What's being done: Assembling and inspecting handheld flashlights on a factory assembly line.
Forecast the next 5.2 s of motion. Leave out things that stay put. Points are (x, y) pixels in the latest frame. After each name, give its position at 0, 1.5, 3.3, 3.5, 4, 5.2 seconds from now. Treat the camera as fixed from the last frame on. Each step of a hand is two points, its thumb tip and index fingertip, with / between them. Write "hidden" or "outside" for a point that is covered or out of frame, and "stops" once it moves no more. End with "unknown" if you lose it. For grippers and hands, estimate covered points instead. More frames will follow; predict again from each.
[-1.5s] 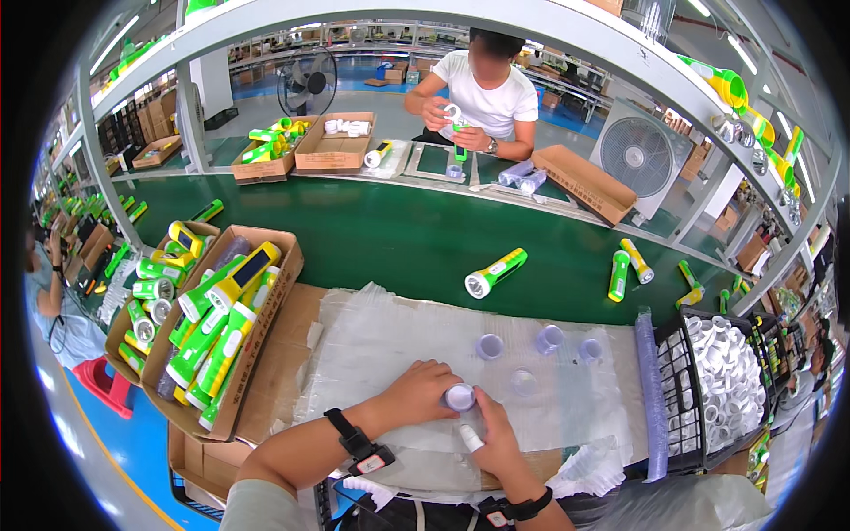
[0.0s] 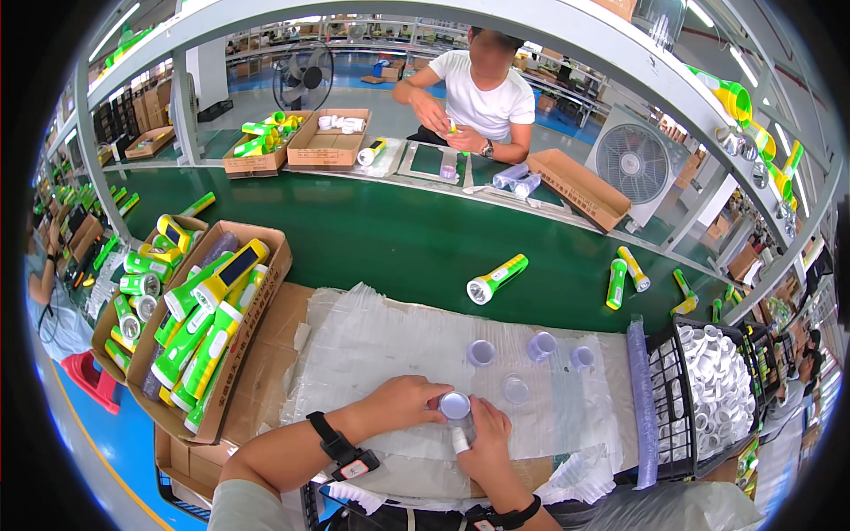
green and yellow flashlight: (198, 204) (198, 204) (198, 204) (198, 204) (198, 204) (218, 206)
left hand: (444, 423)/(452, 392) (452, 425)/(449, 400) (450, 431)/(454, 397) (447, 427)/(452, 388) (360, 382)/(367, 346) (200, 225)/(198, 225)
right hand: (455, 432)/(475, 397) (455, 438)/(476, 399) (455, 441)/(475, 403) (454, 436)/(475, 400) (456, 430)/(471, 396) (490, 451)/(515, 420)

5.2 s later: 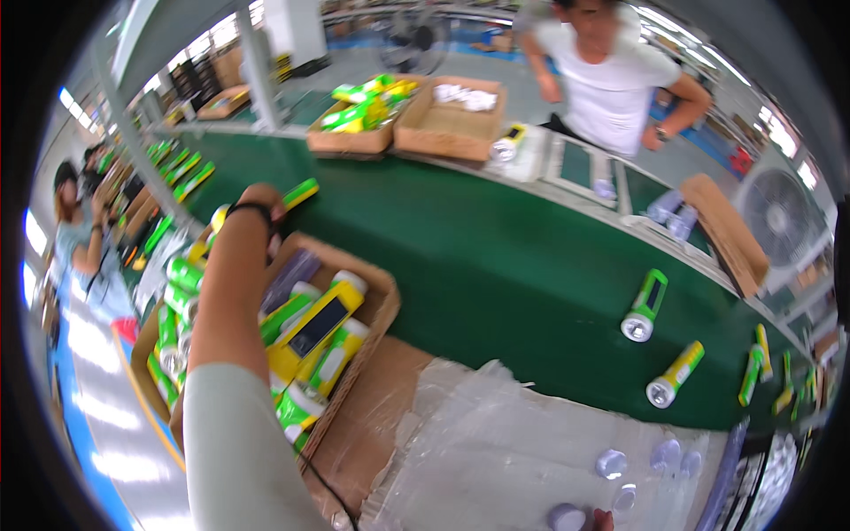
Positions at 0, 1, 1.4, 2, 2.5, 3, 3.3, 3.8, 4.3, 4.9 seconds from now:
green and yellow flashlight: (297, 195) (311, 194) (496, 396) outside outside outside outside outside outside outside
clear round lens: hidden hidden hidden hidden hidden hidden (634, 500) (617, 490) (636, 496) (653, 501)
left hand: (274, 216)/(271, 216) (298, 187)/(295, 180) (392, 355)/(448, 337) outside outside outside outside outside outside outside
right hand: outside/(605, 512) (567, 527)/(596, 503) outside outside outside outside outside/(625, 516) (609, 492)/(627, 475) (636, 500)/(649, 498) (654, 500)/(664, 482)

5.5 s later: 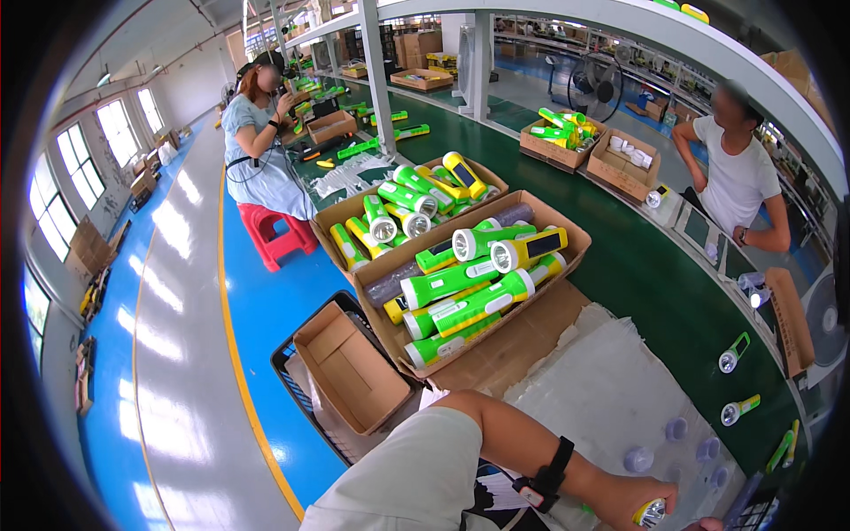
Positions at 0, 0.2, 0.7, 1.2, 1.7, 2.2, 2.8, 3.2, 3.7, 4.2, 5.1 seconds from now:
green and yellow flashlight: (648, 512) (651, 515) (656, 516) (638, 511) (630, 513) (633, 500) (620, 501) (622, 506) (638, 499) (635, 503) (633, 509)
white plastic bezel ring: hidden hidden hidden hidden hidden hidden hidden hidden (666, 521) (674, 526) (649, 510)
clear round lens: hidden hidden hidden (650, 509) (644, 511) (638, 501) (630, 504) (631, 510) (646, 501) (646, 505) (652, 509)
left hand: outside/(663, 515) outside/(669, 511) outside/(673, 510) outside/(659, 503) outside/(653, 503) (613, 522)/(649, 483) (601, 521)/(640, 495) (602, 526)/(643, 500) (620, 520)/(655, 482) outside/(661, 486) outside/(680, 477)
right hand: (689, 530)/(700, 518) (675, 524)/(688, 510) (674, 517)/(677, 507) (652, 512)/(682, 475) (641, 510)/(666, 478) (702, 509)/(720, 487) unknown

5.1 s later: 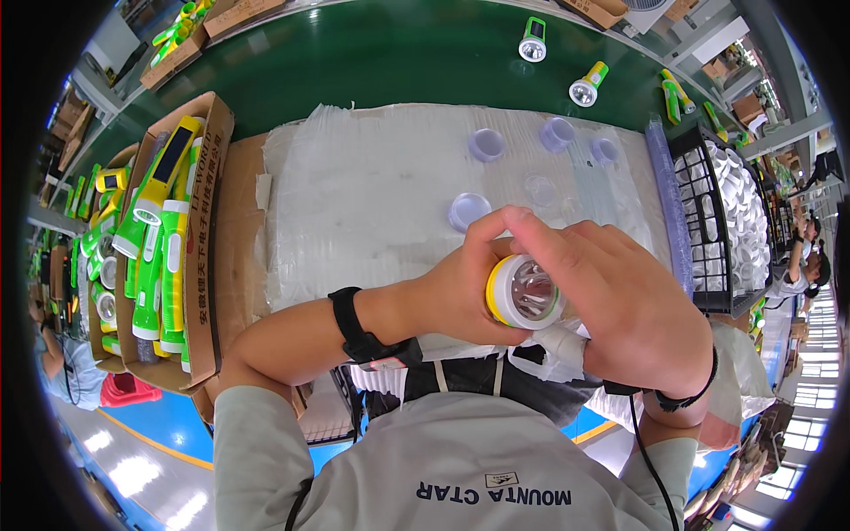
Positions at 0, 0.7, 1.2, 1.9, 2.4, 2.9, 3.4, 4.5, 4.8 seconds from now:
green and yellow flashlight: (515, 292) (506, 306) (509, 302) (524, 298) (522, 294) (529, 300) (529, 302) (521, 302) (521, 303)
white plastic bezel ring: (531, 292) (532, 302) (536, 302) (552, 295) (561, 292) (558, 297) (567, 296) (547, 300) (560, 300)
left hand: (525, 332)/(535, 213) (500, 327)/(542, 300) (506, 327)/(541, 305) (517, 321)/(551, 295) (520, 328)/(551, 300) (525, 327)/(555, 298) (525, 335)/(555, 307) (526, 330)/(552, 300) (520, 332)/(551, 299)
right hand: (584, 319)/(520, 212) (585, 322)/(522, 217) (571, 325)/(524, 244) (578, 313)/(556, 267) (542, 322)/(565, 244) (536, 332)/(567, 242) (539, 317)/(571, 244) (520, 316)/(539, 244) (525, 300)/(559, 237)

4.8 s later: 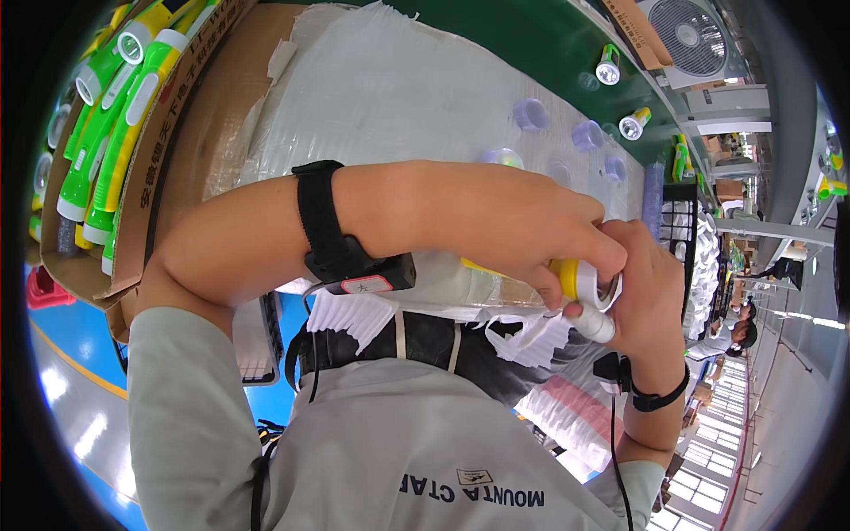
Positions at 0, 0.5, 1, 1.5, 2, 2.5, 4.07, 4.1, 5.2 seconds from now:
green and yellow flashlight: (560, 276) (566, 289) (570, 286) (560, 275) (538, 285) (539, 280) (550, 307) (545, 304) (584, 262)
white plastic bezel ring: (596, 284) (593, 299) (596, 295) (584, 273) hidden hidden (583, 316) (577, 308) (642, 262)
left hand: (550, 306)/(592, 281) (549, 311)/(588, 299) (554, 309)/(588, 298) (554, 306)/(588, 287) (580, 306)/(610, 285) (576, 302)/(606, 286) (555, 312)/(594, 303) (554, 310)/(594, 302) (563, 283)/(586, 237)
right hand: (563, 275)/(610, 227) (546, 325)/(593, 253) (545, 303)/(610, 245) (551, 272)/(596, 231) (594, 285)/(618, 242) (580, 289)/(603, 244) (563, 311)/(600, 264) (561, 310)/(597, 264) (621, 269)/(645, 236)

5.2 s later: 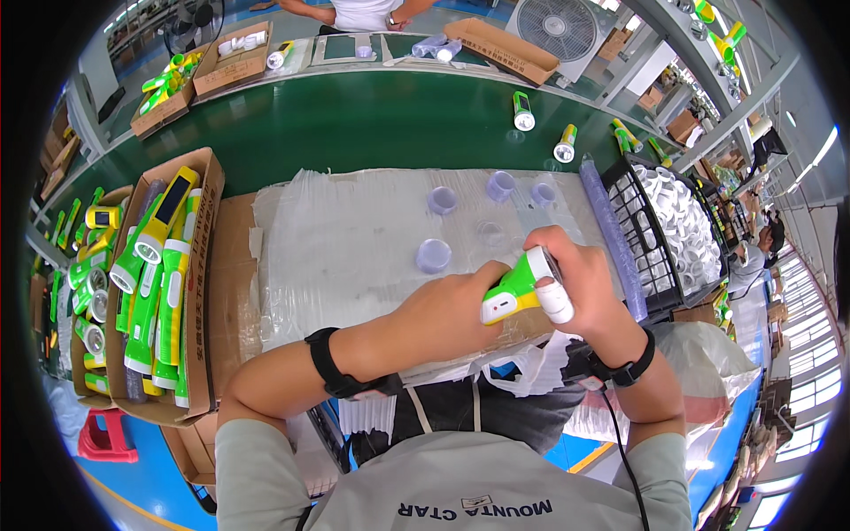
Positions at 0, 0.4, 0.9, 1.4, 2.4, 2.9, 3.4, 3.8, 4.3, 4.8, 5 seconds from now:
green and yellow flashlight: (509, 292) (505, 295) (476, 265) (580, 395) (371, 168) (414, 118) (415, 121) (413, 120) (426, 109) stops
white plastic bezel ring: (541, 267) (539, 277) (547, 289) (599, 383) (400, 108) (434, 116) (451, 118) (447, 115) (461, 106) stops
left hand: (499, 317)/(501, 274) (500, 320)/(502, 274) (466, 277)/(505, 249) (547, 405)/(569, 350) (378, 168)/(358, 156) (394, 140)/(395, 116) (374, 145)/(371, 116) (380, 138)/(367, 121) (319, 160)/(330, 150) (342, 171)/(351, 160) (344, 170)/(348, 159)
right hand: (522, 283)/(533, 246) (521, 272)/(507, 264) (585, 271)/(562, 208) (595, 432)/(626, 374) (444, 380)/(417, 359) (382, 374)/(366, 380) (389, 380)/(368, 388) (391, 375)/(376, 383) (392, 387)/(378, 387) (405, 382)/(390, 384) (401, 387)/(386, 388)

